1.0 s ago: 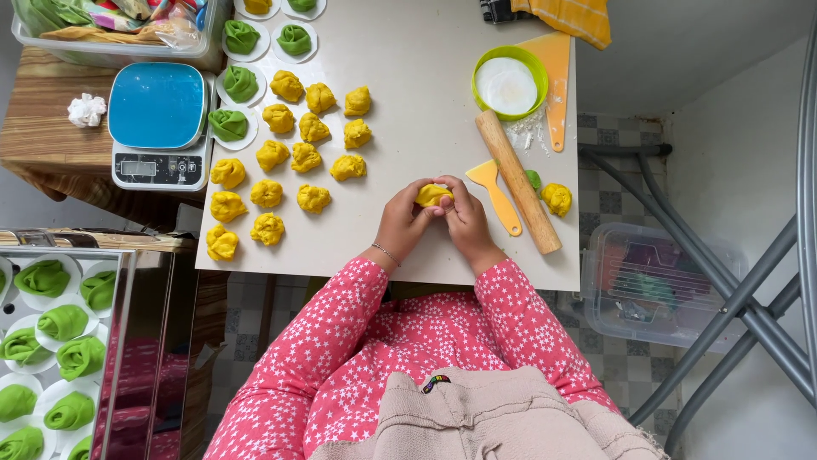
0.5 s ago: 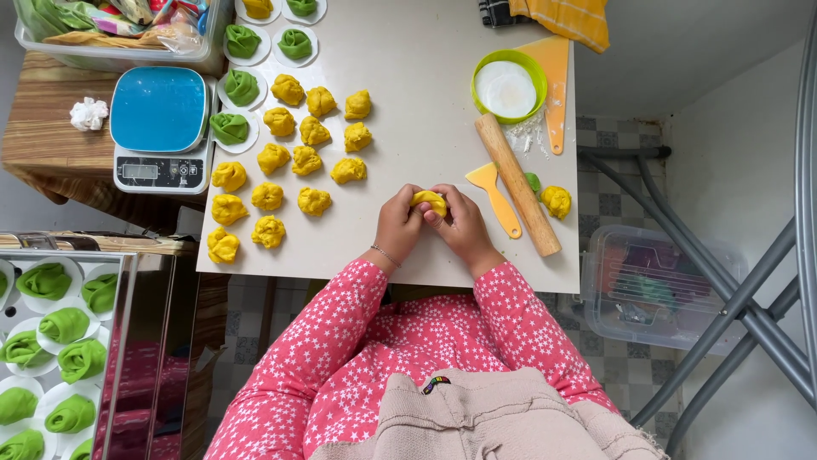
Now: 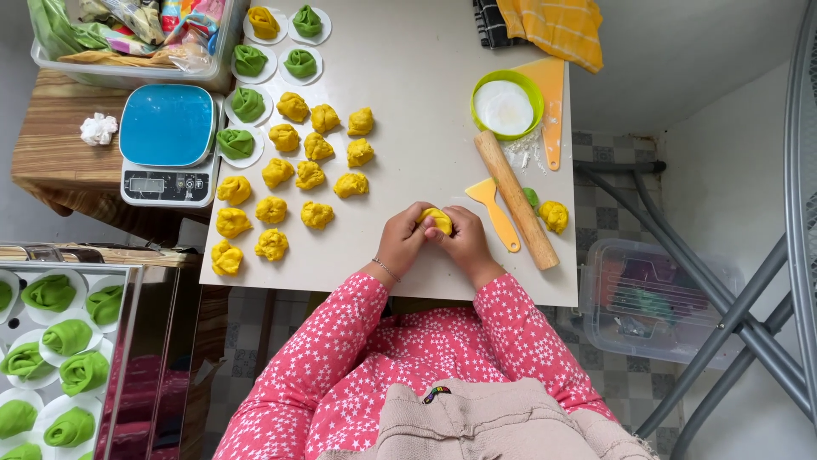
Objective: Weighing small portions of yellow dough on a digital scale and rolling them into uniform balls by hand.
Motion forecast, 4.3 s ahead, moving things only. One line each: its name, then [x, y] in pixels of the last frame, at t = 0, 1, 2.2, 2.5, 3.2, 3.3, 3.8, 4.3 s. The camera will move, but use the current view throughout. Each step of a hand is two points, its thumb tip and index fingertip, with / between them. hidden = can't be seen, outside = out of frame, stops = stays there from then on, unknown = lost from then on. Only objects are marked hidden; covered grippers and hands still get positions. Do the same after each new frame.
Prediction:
left hand: [430, 214]/[436, 210] [448, 229]/[438, 230] [421, 208]/[428, 228] [425, 209]/[436, 231] [433, 217]/[436, 215] [434, 217]/[435, 214] [441, 217]/[439, 195] [434, 210]/[434, 194]
right hand: [426, 228]/[441, 230] [445, 212]/[444, 239] [435, 223]/[441, 231] [444, 216]/[443, 231] [451, 205]/[439, 228] [449, 207]/[439, 228] [445, 206]/[442, 200] [443, 209]/[438, 196]

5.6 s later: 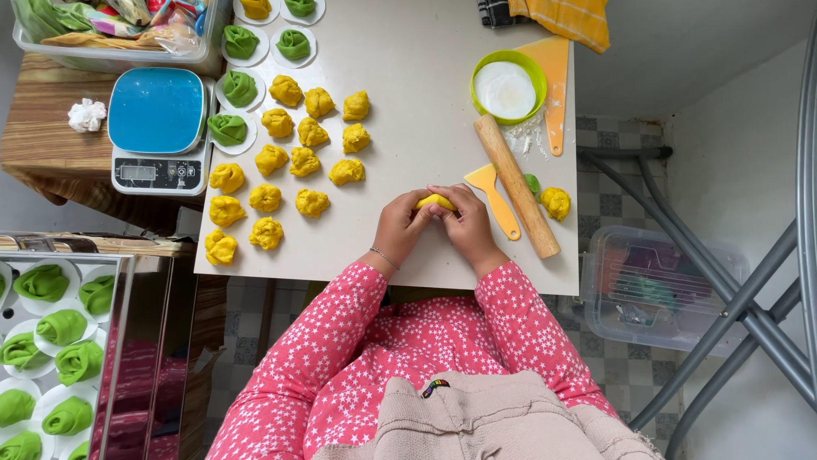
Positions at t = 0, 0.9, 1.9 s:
left hand: [436, 202]/[435, 192] [429, 205]/[434, 194] [442, 211]/[427, 218]
right hand: [431, 205]/[428, 189] [443, 200]/[428, 189] [441, 208]/[443, 225]

